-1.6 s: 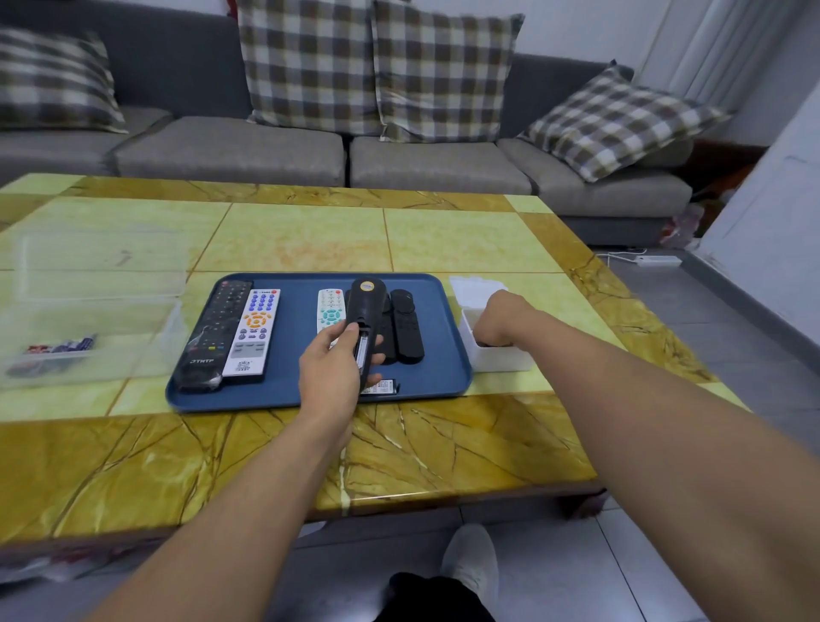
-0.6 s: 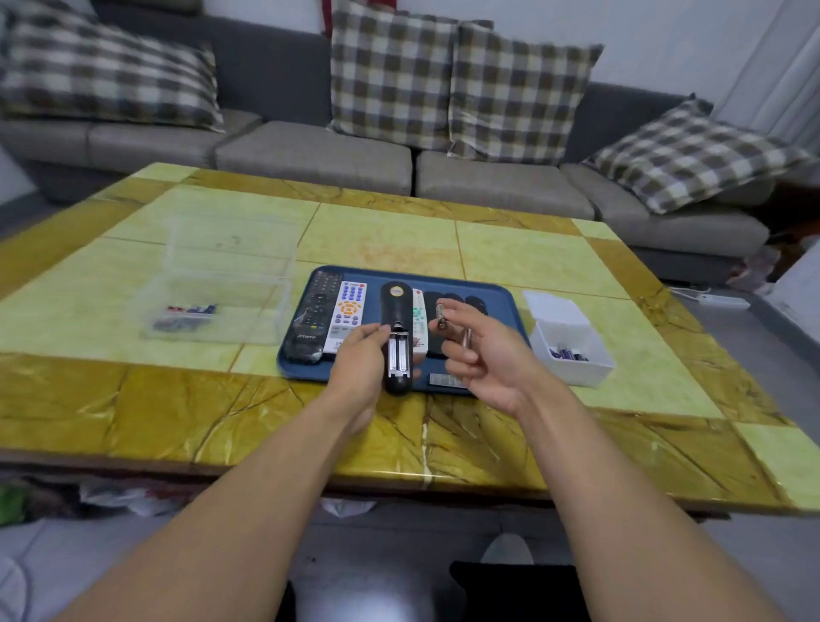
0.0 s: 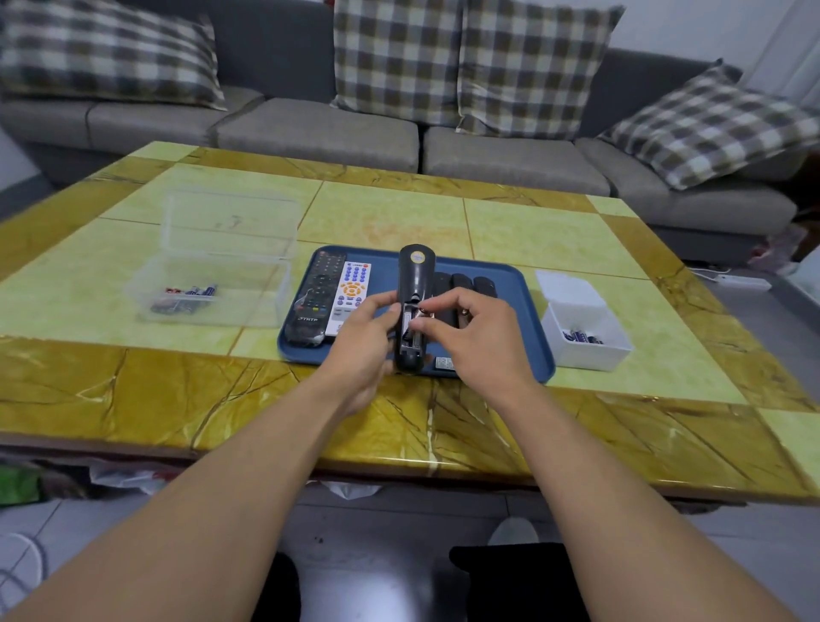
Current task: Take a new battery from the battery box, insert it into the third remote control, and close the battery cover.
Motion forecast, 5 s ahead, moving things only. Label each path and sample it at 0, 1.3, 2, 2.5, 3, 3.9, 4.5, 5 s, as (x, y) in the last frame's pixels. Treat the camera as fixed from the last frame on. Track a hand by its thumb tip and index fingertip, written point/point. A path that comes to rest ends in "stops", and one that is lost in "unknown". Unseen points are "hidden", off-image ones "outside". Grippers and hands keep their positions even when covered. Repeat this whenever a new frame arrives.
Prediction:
black remote with grey button face: (414, 305) (397, 320) (394, 318) (389, 303) (397, 303) (384, 302) (375, 303) (404, 307)
black battery cover with white label: (445, 364) (445, 364) (445, 364) (445, 364) (445, 364) (445, 364) (449, 332) (408, 338)
silver and blue battery: (413, 321) (395, 334) (392, 331) (386, 316) (391, 324) (384, 315) (373, 323) hidden
silver and blue battery: hidden (442, 347) (407, 329) (396, 322) (402, 324) (392, 315) (381, 323) hidden
left hand: (394, 306)/(408, 298) (380, 313)/(387, 306) (380, 319)/(389, 309) (374, 310)/(383, 295) (379, 306)/(389, 290) (393, 326)/(379, 294) (369, 318)/(368, 290) (387, 319)/(400, 299)
right hand: (413, 319)/(422, 308) (412, 343)/(408, 326) (399, 334)/(404, 327) (394, 337)/(382, 327) (400, 340)/(420, 326) (462, 335)/(467, 329) (443, 330)/(453, 331) (403, 333)/(398, 301)

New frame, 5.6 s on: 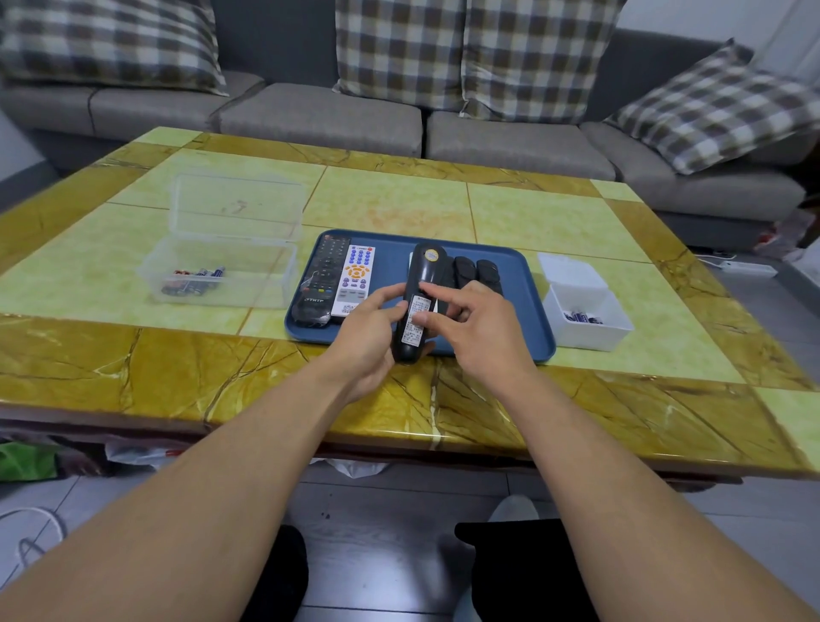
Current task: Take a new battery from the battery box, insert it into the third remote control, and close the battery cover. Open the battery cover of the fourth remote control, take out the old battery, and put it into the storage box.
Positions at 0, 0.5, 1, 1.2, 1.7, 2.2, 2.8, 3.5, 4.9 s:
black remote with grey button face: (419, 298) (405, 286) (391, 292) (379, 285) (379, 273) stops
black battery cover with white label: (415, 322) (416, 302) hidden hidden hidden hidden hidden hidden hidden
blue remote with white button face: (421, 276) (421, 276) (421, 276) (421, 276) (421, 276) (412, 265) (417, 284) (384, 269) (363, 279)
blue battery cover: hidden hidden hidden hidden hidden hidden hidden (385, 307) (470, 338)
left hand: (404, 307)/(418, 291) (386, 303)/(396, 272) (377, 307)/(381, 285) (355, 302)/(360, 281) (350, 319)/(346, 292) (357, 320)/(346, 290) (358, 304)/(346, 274) (380, 277)/(396, 278) (347, 279)/(365, 280)
right hand: (417, 312)/(423, 277) (394, 319)/(414, 280) (395, 307)/(399, 286) (389, 307)/(392, 283) (388, 302)/(391, 299) (399, 294)/(403, 277) (420, 310)/(437, 292) (400, 306)/(408, 289) (481, 324)/(487, 321)

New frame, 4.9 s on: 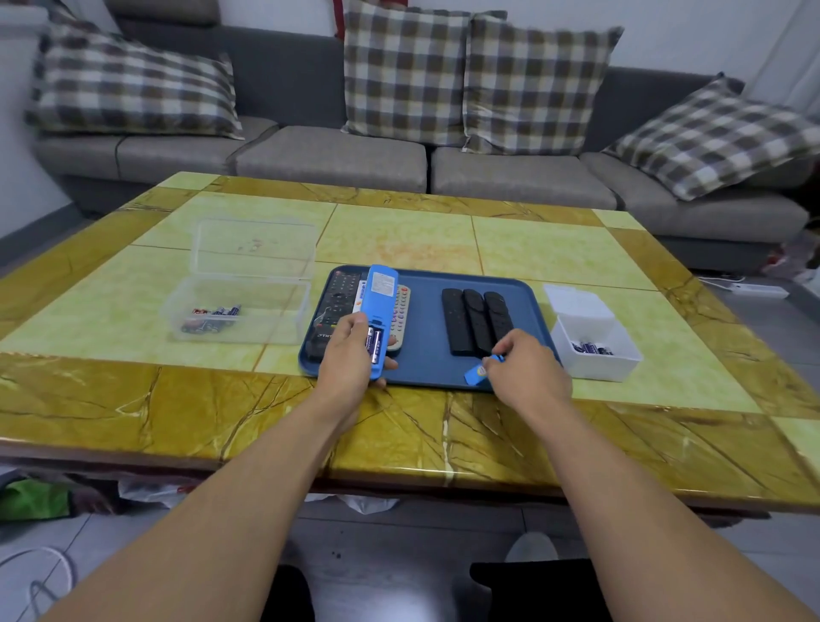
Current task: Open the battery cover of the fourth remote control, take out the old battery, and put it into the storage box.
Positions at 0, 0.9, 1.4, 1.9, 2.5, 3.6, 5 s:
blue remote with white button face: (377, 321) (395, 317) (395, 322) (405, 326) (413, 328) (399, 346) (263, 301)
dark blue battery: (377, 345) (393, 343) (391, 350) (398, 357) (400, 360) hidden hidden
dark blue battery: (370, 342) (384, 344) (383, 350) (391, 358) hidden hidden hidden
left hand: (359, 316)/(377, 316) (377, 323)/(395, 310) (380, 326)/(403, 317) (387, 331)/(409, 323) (392, 326)/(416, 321) (377, 346)/(401, 345) (252, 317)/(267, 301)
right hand: (490, 357)/(496, 353) (389, 354)/(390, 325) (396, 336)/(390, 335) (399, 336)/(402, 333) (416, 351)/(394, 357) (387, 376)/(370, 373) (335, 300)/(331, 280)

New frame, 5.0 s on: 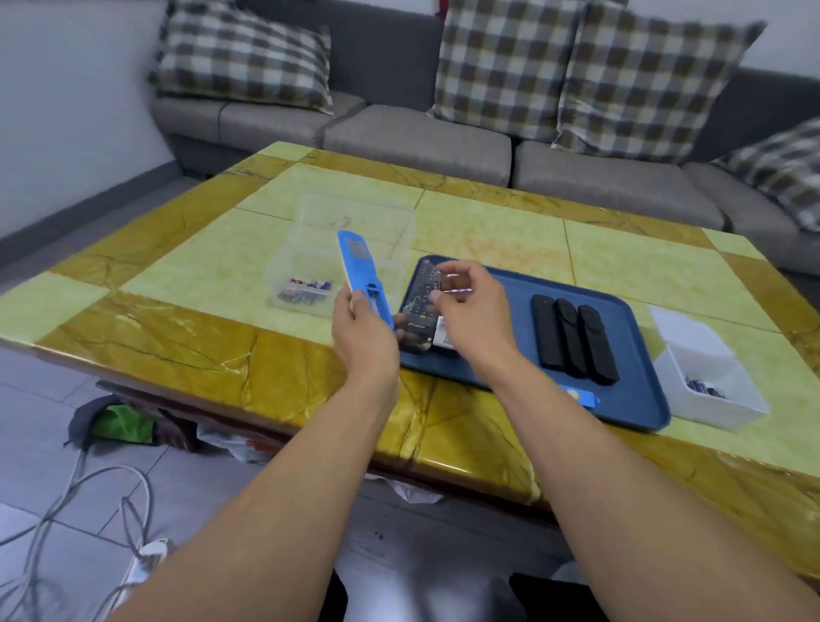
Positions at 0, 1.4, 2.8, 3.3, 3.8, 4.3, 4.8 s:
blue remote with white button face: (365, 282) (487, 358) (497, 378) stops
dark blue battery: hidden hidden outside outside outside outside (396, 305)
dark blue battery: hidden hidden outside outside outside (461, 617) (396, 328)
left hand: (355, 297)/(371, 283) (484, 350)/(476, 363) outside outside (437, 609)/(433, 603) (445, 566)/(437, 581) (352, 313)/(358, 310)
right hand: (436, 292)/(437, 271) (544, 331)/(533, 319) outside unknown

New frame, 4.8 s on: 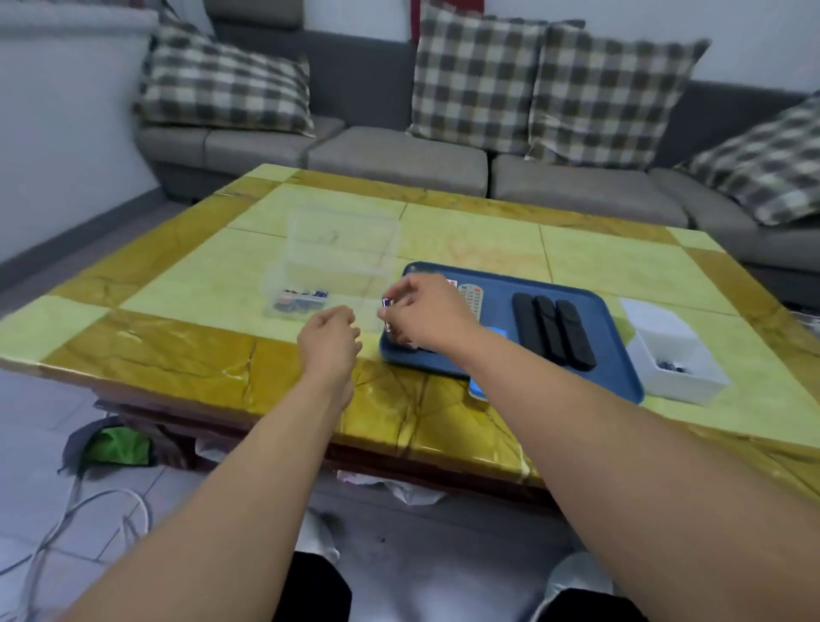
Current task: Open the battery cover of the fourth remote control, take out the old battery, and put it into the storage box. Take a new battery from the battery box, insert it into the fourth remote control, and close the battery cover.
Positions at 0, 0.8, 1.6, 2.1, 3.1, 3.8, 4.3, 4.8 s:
blue remote with white button face: (484, 369) hidden (497, 347) (528, 313) (546, 316) (517, 309) (495, 308) (504, 315)
dark blue battery: (387, 305) (323, 295) stops
dark blue battery: (388, 326) (341, 298) stops
blue and white battery: hidden hidden hidden hidden hidden (615, 275) (513, 321) (508, 329)
blue and white battery: hidden hidden hidden hidden hidden hidden (528, 314) (551, 326)
left hand: (347, 315)/(352, 312) (348, 307)/(351, 304) (508, 369)/(474, 330) (534, 334)/(516, 306) (574, 332)/(537, 303) (515, 299)/(501, 283) (484, 303)/(479, 281) (488, 308)/(507, 309)
right hand: (381, 313)/(385, 304) (385, 274)/(368, 267) (679, 367)/(682, 357) (655, 361)/(667, 353) (664, 364)/(681, 354) (608, 279)/(610, 271) (515, 310)/(513, 304) (504, 327)/(516, 317)

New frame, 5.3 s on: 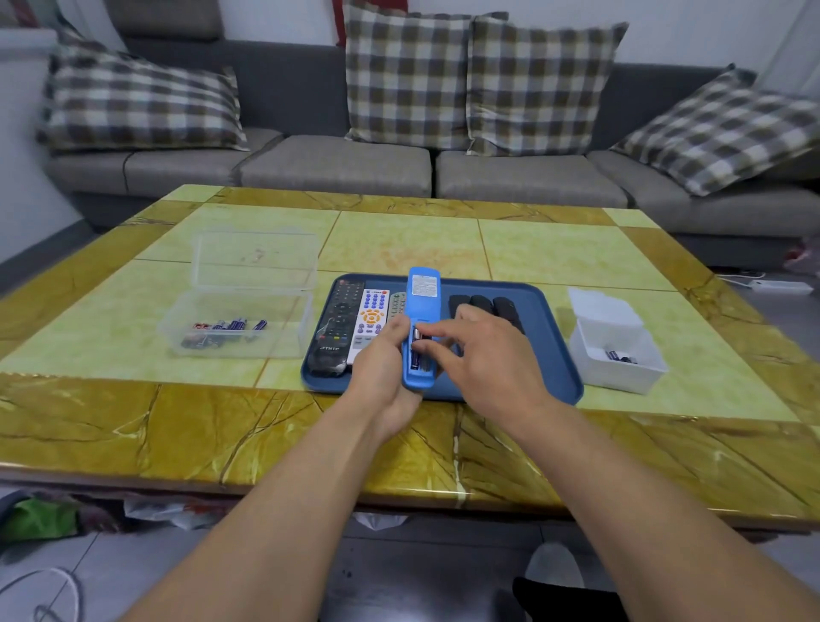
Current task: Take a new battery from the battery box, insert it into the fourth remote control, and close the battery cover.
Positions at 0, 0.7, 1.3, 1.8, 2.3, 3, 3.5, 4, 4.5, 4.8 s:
blue remote with white button face: (422, 326) (390, 317) (398, 328) (408, 326) (414, 320) (390, 332) (406, 333) (412, 323) (427, 332) (429, 335)
blue battery cover: (497, 387) (497, 387) (497, 387) (497, 387) (497, 387) (497, 387) (489, 385) (439, 339) (428, 356) (428, 357)
blue and white battery: (416, 348) (385, 339) (397, 350) (407, 348) (413, 345) (393, 356) (408, 357) (404, 353) (414, 351) (418, 346)
blue and white battery: hidden hidden (434, 327) (415, 347) (421, 344) (401, 354) (416, 355) (412, 355) hidden hidden
left hand: (403, 322)/(424, 320) (376, 315)/(378, 290) (388, 326)/(405, 316) (397, 328)/(415, 317) (401, 322)/(415, 307) (394, 334)/(393, 318) (406, 345)/(407, 322) (408, 310)/(407, 297) (413, 322)/(429, 310) (410, 331)/(435, 313)
right hand: (416, 337)/(415, 322) (410, 360)/(385, 315) (422, 333)/(427, 323) (415, 347)/(410, 334) (413, 366)/(449, 356) (486, 360)/(506, 357) (487, 384)/(503, 383) (443, 342)/(435, 338) (431, 350)/(422, 325) (429, 351)/(436, 331)

